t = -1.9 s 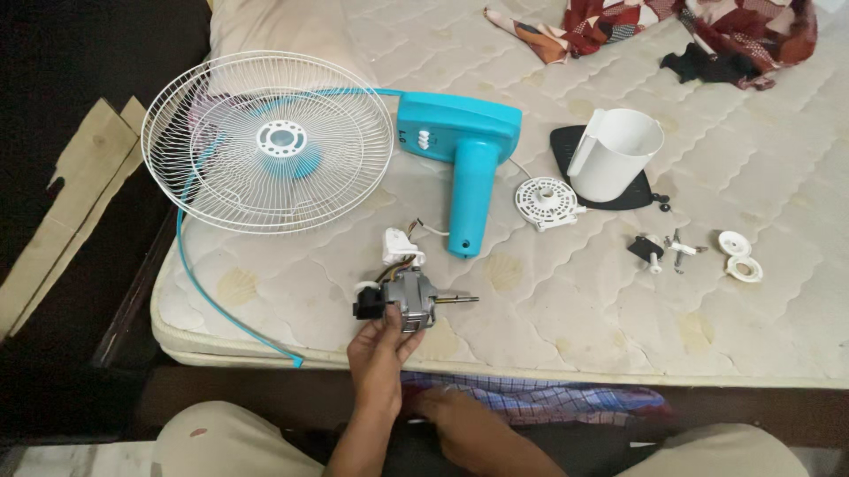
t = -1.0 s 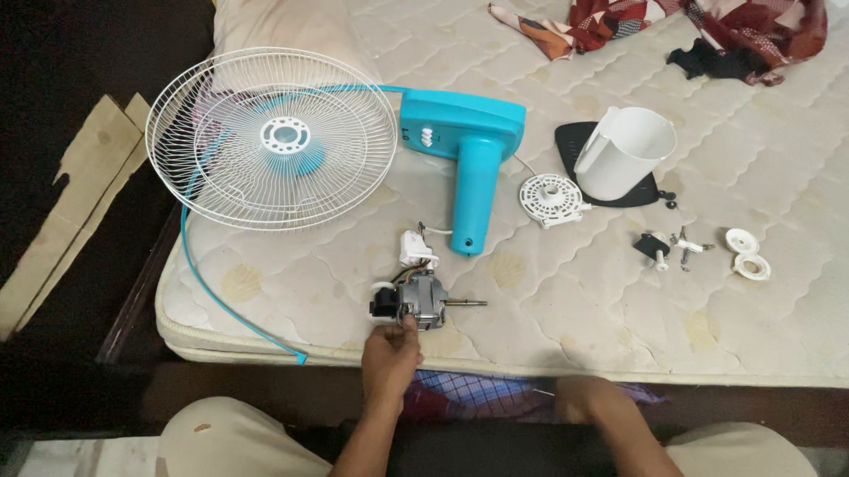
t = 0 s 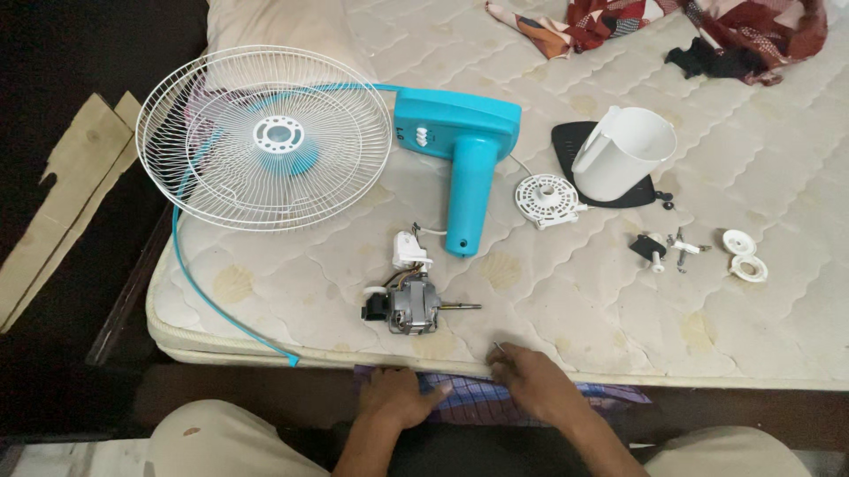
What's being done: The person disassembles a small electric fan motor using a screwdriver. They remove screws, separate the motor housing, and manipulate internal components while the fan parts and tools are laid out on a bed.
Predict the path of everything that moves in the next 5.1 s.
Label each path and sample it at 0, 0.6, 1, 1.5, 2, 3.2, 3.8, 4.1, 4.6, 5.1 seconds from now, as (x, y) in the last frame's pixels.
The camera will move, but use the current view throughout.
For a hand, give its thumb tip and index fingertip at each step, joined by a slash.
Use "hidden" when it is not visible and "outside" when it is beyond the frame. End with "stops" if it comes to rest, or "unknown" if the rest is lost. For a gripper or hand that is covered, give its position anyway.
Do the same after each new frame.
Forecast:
grey metal fan motor with gearbox and white bracket: (411, 303) (413, 308) (415, 308) (446, 313) (456, 310) (466, 319) (465, 320) (463, 310) (456, 311) (463, 318)
yellow-handled screwdriver: (503, 350) hidden hidden hidden (497, 302) (549, 330) (542, 338) (534, 331) (531, 321) (518, 355)
left hand: (451, 386)/(403, 379) (412, 316)/(388, 322) (391, 308)/(400, 324) (409, 318)/(444, 328) (421, 317)/(449, 332) (441, 327)/(432, 322) (426, 322)/(429, 320) (428, 331)/(417, 304) (427, 333)/(409, 303) (438, 342)/(414, 335)
right hand: (497, 369)/(495, 366) (480, 326)/(472, 300) (466, 326)/(469, 324) (462, 301)/(470, 300) (490, 294)/(488, 305) (529, 309)/(514, 327) (522, 313)/(509, 319) (520, 301)/(502, 296) (519, 297)/(524, 286) (506, 361)/(509, 327)

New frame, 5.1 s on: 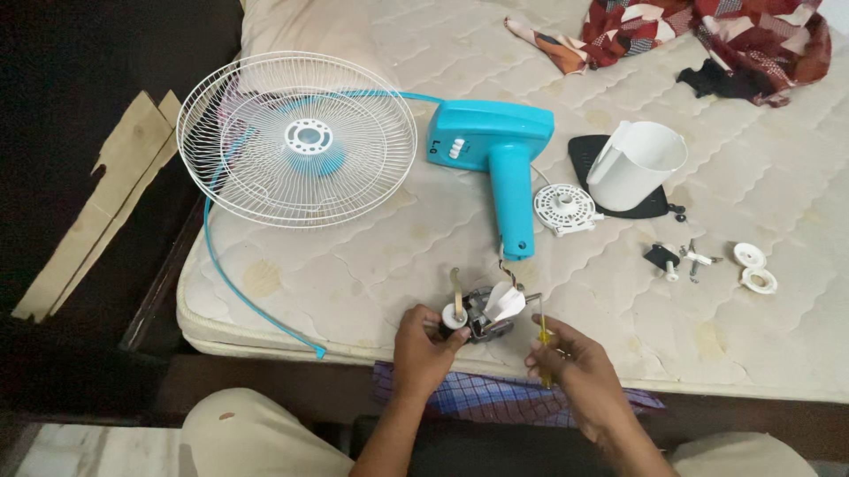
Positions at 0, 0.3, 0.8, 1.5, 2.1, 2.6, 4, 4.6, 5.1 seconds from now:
yellow-handled screwdriver: (544, 344) (540, 313) (538, 326) (491, 281) (494, 290) (488, 295) (477, 295) (481, 293) (474, 299)
left hand: (466, 331)/(442, 324) (472, 328)/(449, 307) (460, 306)/(452, 297) (451, 315)/(455, 305) (457, 309)/(462, 311) (452, 301)/(455, 311) (455, 293)/(452, 325) stops
right hand: (534, 350)/(534, 319) (535, 323)/(531, 298) (518, 327)/(517, 303) (483, 293)/(494, 251) (487, 305)/(492, 261) (483, 308)/(488, 271) (472, 304)/(471, 273) (484, 302)/(479, 267) (469, 308)/(471, 280)

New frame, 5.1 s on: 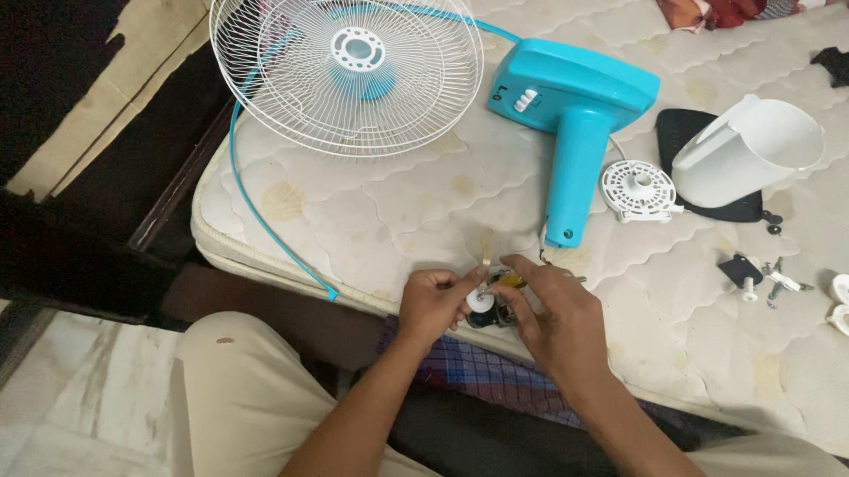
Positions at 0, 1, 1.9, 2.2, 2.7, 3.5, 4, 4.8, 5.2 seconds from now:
yellow-handled screwdriver: (508, 282) (503, 275) (500, 274) stops
right hand: (499, 291)/(509, 259) (505, 284)/(502, 255) (509, 280)/(513, 252) (498, 287)/(504, 248) (498, 280)/(497, 247) (501, 278)/(495, 248) (491, 282)/(493, 251) (505, 283)/(491, 249) (498, 287)/(484, 250)

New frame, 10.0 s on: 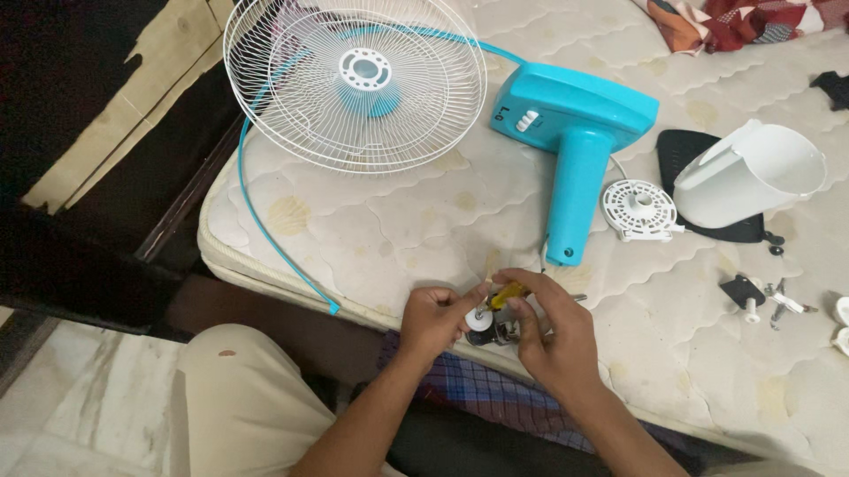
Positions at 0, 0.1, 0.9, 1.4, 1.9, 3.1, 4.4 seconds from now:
yellow-handled screwdriver: (505, 294) (503, 295) (503, 298) (503, 298) (503, 298) (469, 335) hidden
right hand: (513, 302)/(507, 268) (506, 306)/(504, 269) (506, 306)/(503, 272) (506, 307)/(501, 275) (505, 308)/(501, 273) (479, 347)/(468, 320) (474, 343)/(474, 316)

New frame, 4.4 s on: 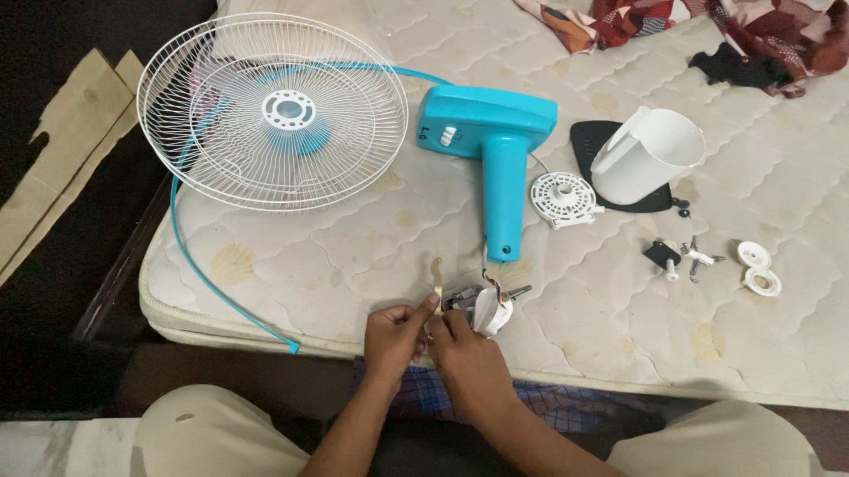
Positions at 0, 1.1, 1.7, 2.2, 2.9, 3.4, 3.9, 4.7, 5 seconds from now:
grey metal fan motor with gearbox and white bracket: (468, 313) (467, 308) (473, 303) (483, 291) (475, 273) stops
yellow-handled screwdriver: hidden (431, 320) (438, 299) (453, 265) (440, 261) (430, 259) (429, 255) (426, 250) (426, 259)
left hand: (433, 299)/(428, 330) (425, 301)/(426, 329) (429, 332)/(435, 309) (458, 291)/(452, 282) (444, 292)/(433, 263) (454, 309)/(427, 263) (447, 303)/(434, 273) (447, 298)/(436, 288) (439, 294)/(434, 280)
right hand: (442, 349)/(437, 325) (431, 344)/(441, 308) (446, 319)/(449, 302) (446, 278)/(459, 268) (439, 279)/(446, 253) (431, 273)/(439, 262) (438, 273)/(443, 256) (440, 262)/(447, 251) (434, 271)/(440, 267)

